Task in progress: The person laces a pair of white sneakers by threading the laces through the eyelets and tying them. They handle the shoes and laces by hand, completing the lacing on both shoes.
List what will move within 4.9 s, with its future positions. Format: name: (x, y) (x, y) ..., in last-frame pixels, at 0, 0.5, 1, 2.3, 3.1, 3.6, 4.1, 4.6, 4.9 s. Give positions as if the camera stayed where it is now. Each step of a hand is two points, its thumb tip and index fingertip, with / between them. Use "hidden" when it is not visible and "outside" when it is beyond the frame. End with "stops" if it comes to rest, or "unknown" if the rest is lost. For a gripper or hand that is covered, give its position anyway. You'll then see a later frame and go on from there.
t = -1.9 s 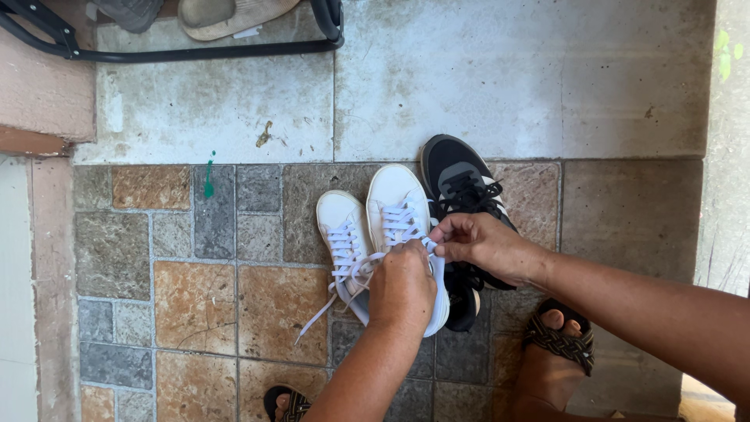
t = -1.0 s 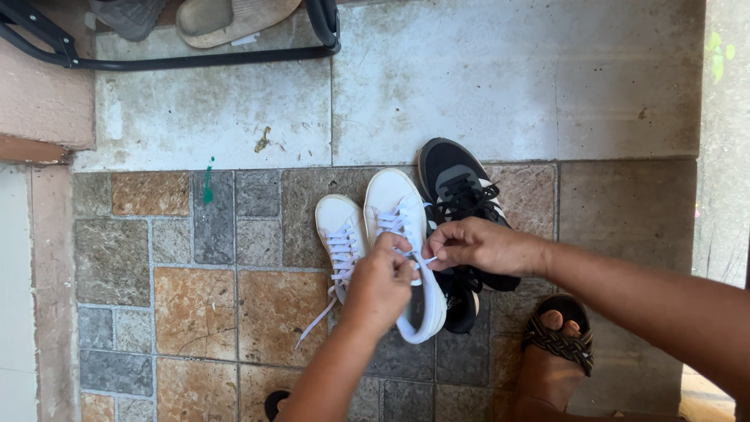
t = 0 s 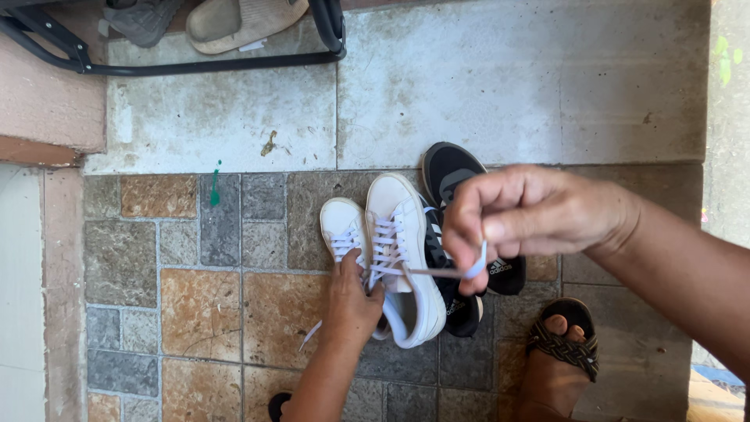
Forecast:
white sneaker with laces: (403, 257) (393, 262) (276, 275) (289, 266) outside stops
white sneaker with laces: (345, 239) (345, 239) (345, 239) (345, 239) (345, 239) (345, 239) (345, 239) (393, 240) (393, 241)
left hand: (378, 287)/(356, 250) (369, 279)/(363, 252) (260, 298)/(252, 278) (349, 298)/(345, 293) (319, 316)/(325, 299) (179, 405)/(188, 393) (162, 347)/(172, 344) (176, 367)/(182, 358) (267, 299)/(275, 278)
right hand: (486, 230)/(478, 248) (404, 239)/(417, 245) (418, 225)/(437, 247) (395, 268)/(391, 264) (317, 275)/(317, 278) (339, 296)/(337, 272) (338, 276)/(348, 270) (409, 290)/(410, 291) (405, 298)/(403, 292)

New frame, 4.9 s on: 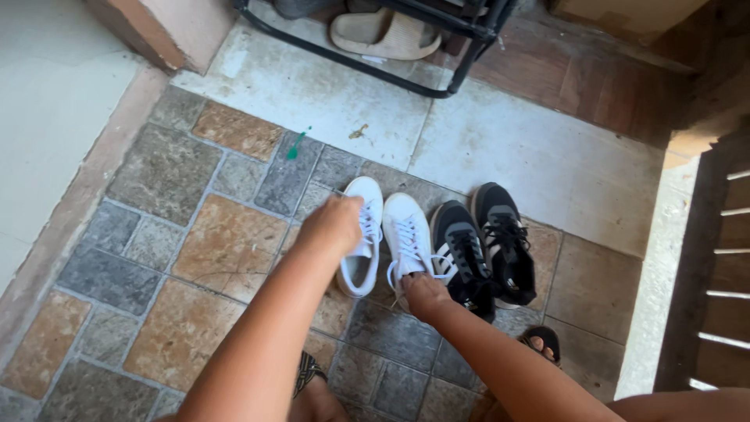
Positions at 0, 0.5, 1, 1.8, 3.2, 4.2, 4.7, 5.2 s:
left hand: (351, 223)/(359, 212) (362, 229)/(372, 226) (349, 231)/(346, 225) (343, 254)/(329, 254) (366, 262)/(362, 263) (359, 253)/(361, 262) (365, 256)/(363, 259) (374, 268)/(371, 258)
right hand: (410, 292)/(407, 288) (413, 289)/(405, 286) (410, 294)/(411, 290) (400, 262)/(401, 266) (378, 258)/(371, 258) (376, 282)/(364, 274) (428, 267)/(436, 271) (416, 285)/(425, 291)

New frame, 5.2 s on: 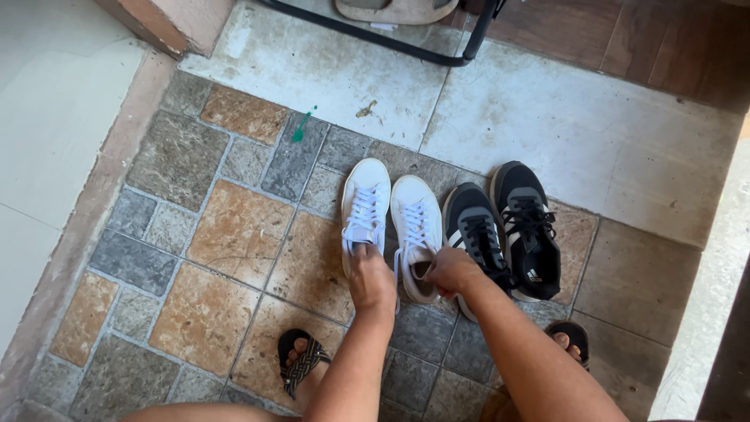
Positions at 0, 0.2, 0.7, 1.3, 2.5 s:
left hand: (377, 263)/(375, 251) (399, 266)/(396, 251) (402, 277)/(387, 255) (420, 259)/(411, 262) (409, 279)/(407, 275)
right hand: (423, 279)/(434, 285) (417, 276)/(426, 273) (419, 276)/(418, 273) (424, 290)/(421, 287) (424, 274)/(424, 275)

